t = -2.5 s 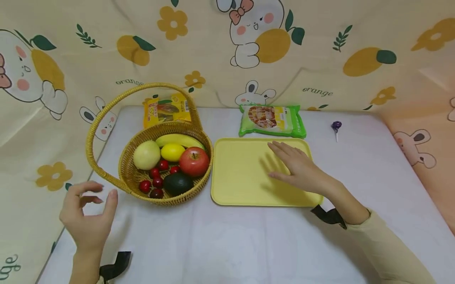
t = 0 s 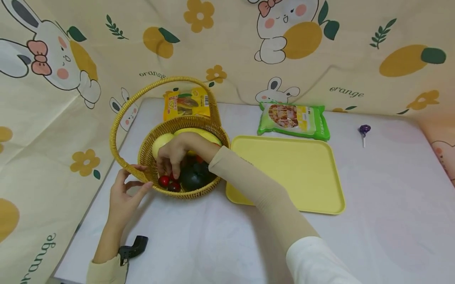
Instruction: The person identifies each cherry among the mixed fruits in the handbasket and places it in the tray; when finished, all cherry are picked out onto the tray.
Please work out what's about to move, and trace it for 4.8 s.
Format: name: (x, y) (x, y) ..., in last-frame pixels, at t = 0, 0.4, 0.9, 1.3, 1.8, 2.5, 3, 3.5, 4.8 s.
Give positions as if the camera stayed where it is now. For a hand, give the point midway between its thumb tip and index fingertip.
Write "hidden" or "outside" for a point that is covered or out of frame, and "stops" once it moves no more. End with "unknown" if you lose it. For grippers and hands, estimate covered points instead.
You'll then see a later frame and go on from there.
red cherry: hidden (171, 171) (221, 131) (246, 139) (244, 144) stops
right hand: (173, 177) (175, 177) (219, 135) (246, 141) (247, 146) (183, 144) (162, 173) (169, 177) (177, 178)

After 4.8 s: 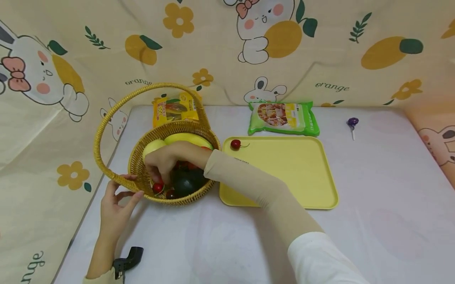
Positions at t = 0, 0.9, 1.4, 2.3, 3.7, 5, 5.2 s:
red cherry: (158, 188) (158, 188) (158, 188) (158, 188) hidden (207, 132) (259, 135)
right hand: (167, 183) (256, 146) (257, 147) (241, 137) (162, 190) (207, 135) (258, 138)

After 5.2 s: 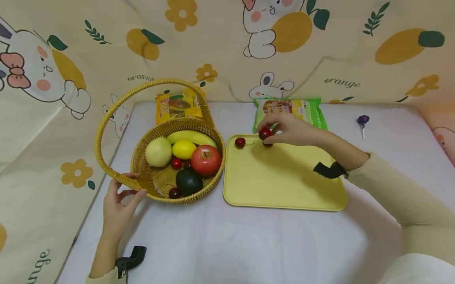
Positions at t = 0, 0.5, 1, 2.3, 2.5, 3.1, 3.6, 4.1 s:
red cherry: (265, 134) (296, 140) (293, 143) stops
right hand: (264, 137) (297, 141) (294, 144) (242, 135) (196, 154) (161, 198) (162, 193) (168, 195)

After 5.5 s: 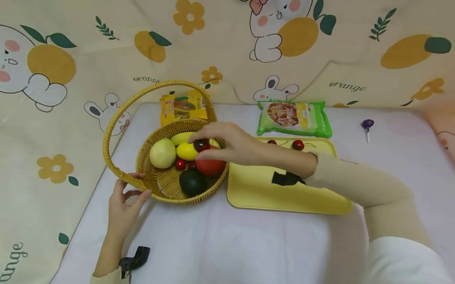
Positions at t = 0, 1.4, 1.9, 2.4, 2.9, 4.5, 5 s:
dark red cherry: (201, 145) (245, 167) (245, 167) (245, 170) stops
red cherry: (191, 166) (191, 166) (191, 166) (191, 166) hidden hidden (170, 180)
right hand: (198, 153) (246, 172) (247, 170) (236, 147) (179, 164) (167, 175) (176, 190)

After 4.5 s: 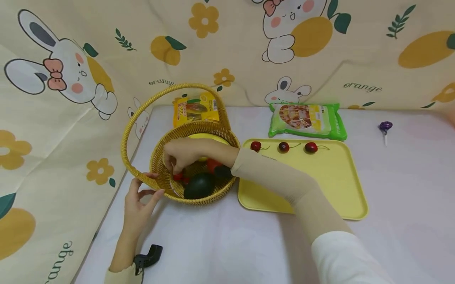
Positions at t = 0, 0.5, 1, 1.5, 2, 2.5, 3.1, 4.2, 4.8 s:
red cherry: hidden (182, 179) (186, 170) (191, 158) (287, 160) (287, 167) (286, 170) hidden (287, 172)
right hand: (179, 175) (187, 189) (189, 189) (191, 170) (284, 165) (286, 172) (285, 173) (170, 164) (166, 175)

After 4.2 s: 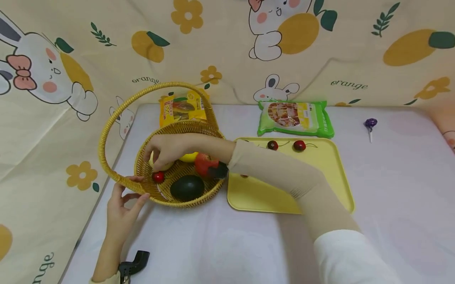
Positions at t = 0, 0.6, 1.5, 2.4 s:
red cherry: (159, 177) (159, 177) (162, 190) (241, 148)
right hand: (155, 166) (152, 178) (167, 193) (241, 152)

